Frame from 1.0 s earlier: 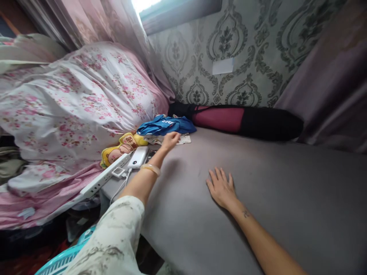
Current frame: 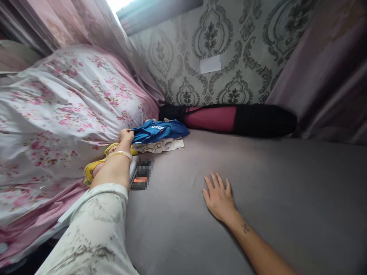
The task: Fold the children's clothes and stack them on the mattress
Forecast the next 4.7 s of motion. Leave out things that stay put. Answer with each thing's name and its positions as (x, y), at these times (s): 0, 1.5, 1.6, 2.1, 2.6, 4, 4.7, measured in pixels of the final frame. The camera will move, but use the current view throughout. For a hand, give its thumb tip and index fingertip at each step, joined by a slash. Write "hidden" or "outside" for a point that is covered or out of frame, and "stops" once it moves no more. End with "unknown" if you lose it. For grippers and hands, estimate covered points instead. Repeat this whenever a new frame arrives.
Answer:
blue Pepsi child's T-shirt: (158, 131) (231, 176) (236, 186) (249, 188) (260, 202) (254, 201) (242, 192)
left hand: (134, 131)/(133, 131) (250, 147)/(251, 145) (254, 155)/(255, 153) (261, 161)/(256, 154) (301, 184)/(294, 180) (236, 179)/(232, 171) (217, 159)/(211, 156)
right hand: (204, 189)/(205, 177) (249, 207)/(235, 209) (281, 173)/(266, 173) (292, 181)/(294, 181) (293, 194)/(284, 190) (294, 185)/(288, 187) (303, 188)/(289, 181)

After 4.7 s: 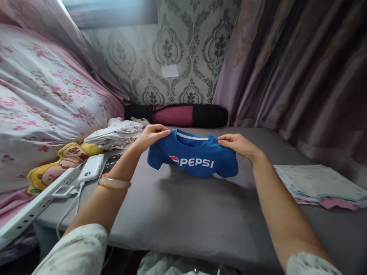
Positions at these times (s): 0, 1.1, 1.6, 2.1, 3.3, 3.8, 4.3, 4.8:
blue Pepsi child's T-shirt: (193, 156) (198, 133) (200, 115) (194, 144) (194, 182) (194, 184) (192, 183) (191, 178)
left hand: (173, 132)/(171, 134) (165, 80)/(161, 81) (158, 70)/(159, 72) (139, 82)/(142, 82) (175, 137)/(175, 139) (182, 139)/(181, 140) (182, 139)/(177, 142) (166, 144)/(161, 147)
right hand: (218, 142)/(216, 143) (241, 81)/(239, 80) (254, 77)/(251, 76) (260, 78)/(256, 80) (207, 141)/(208, 142) (203, 140)/(204, 141) (206, 138)/(208, 143) (225, 150)/(227, 152)

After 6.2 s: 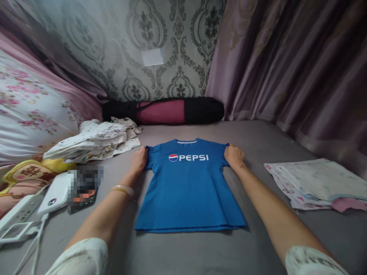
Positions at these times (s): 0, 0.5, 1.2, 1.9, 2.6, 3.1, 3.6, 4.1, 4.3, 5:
left hand: (148, 150)/(145, 151) (163, 144)/(162, 142) (178, 168)/(176, 158) (145, 231)/(144, 206) (144, 231)/(145, 214) (148, 222)/(146, 214) (137, 226)/(143, 220) (137, 231)/(143, 229) (138, 228)/(143, 219) (129, 228)/(136, 215)
right hand: (228, 148)/(230, 149) (210, 143)/(211, 140) (199, 175)/(198, 163) (241, 224)/(232, 209) (242, 216)/(232, 211) (241, 215)/(233, 204) (249, 224)/(234, 219) (252, 227)/(244, 229) (253, 226)/(245, 225) (253, 227)/(240, 216)

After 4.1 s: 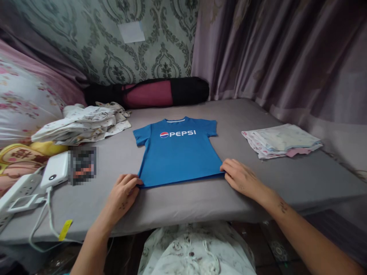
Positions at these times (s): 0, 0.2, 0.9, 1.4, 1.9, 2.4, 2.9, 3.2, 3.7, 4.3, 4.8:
left hand: (138, 186)/(143, 185) (139, 184)/(142, 179) (131, 184)/(136, 176) (134, 190)/(138, 186) (174, 166)/(173, 157) (173, 175)/(170, 159) (157, 187)/(155, 171) (138, 165)/(141, 166) (141, 140)/(138, 144) (137, 140)/(137, 141) (146, 133)/(147, 130)
right hand: (228, 172)/(222, 174) (229, 172)/(223, 172) (229, 172)/(220, 167) (230, 177)/(223, 179) (193, 145)/(191, 139) (190, 146)/(192, 136) (205, 182)/(195, 169) (196, 185)/(190, 185) (148, 150)/(149, 146) (136, 166)/(142, 152) (177, 142)/(172, 138)

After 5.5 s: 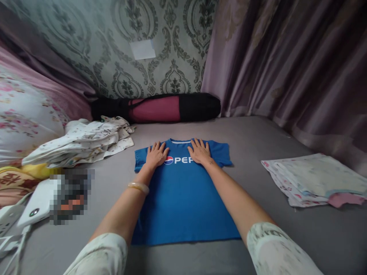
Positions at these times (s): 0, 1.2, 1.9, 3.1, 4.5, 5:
left hand: (168, 149)/(165, 143) (176, 185)/(174, 171) (148, 209)/(152, 193) unknown
right hand: (189, 147)/(192, 141) (197, 177)/(195, 165) (223, 224)/(215, 202) (234, 210)/(237, 216) (224, 231)/(210, 224) (227, 238)/(214, 235)

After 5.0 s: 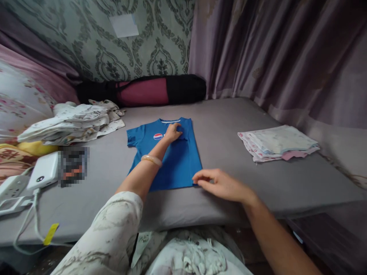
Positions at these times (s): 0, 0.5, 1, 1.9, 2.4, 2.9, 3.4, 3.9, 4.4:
left hand: (181, 134)/(181, 126) (192, 166)/(187, 166) (195, 177)/(191, 179) (197, 179)/(200, 165) (198, 180)/(201, 166) (193, 177)/(196, 167) (177, 171)/(183, 163) (174, 165)/(178, 159) (173, 131)/(172, 130)
right hand: (201, 178)/(192, 179) (190, 152)/(190, 142) (176, 136)/(176, 134) (182, 126)/(186, 121) (182, 124)/(185, 120) (182, 128)/(185, 123) (181, 145)/(185, 135) (180, 166)/(183, 153) (191, 128)/(188, 127)

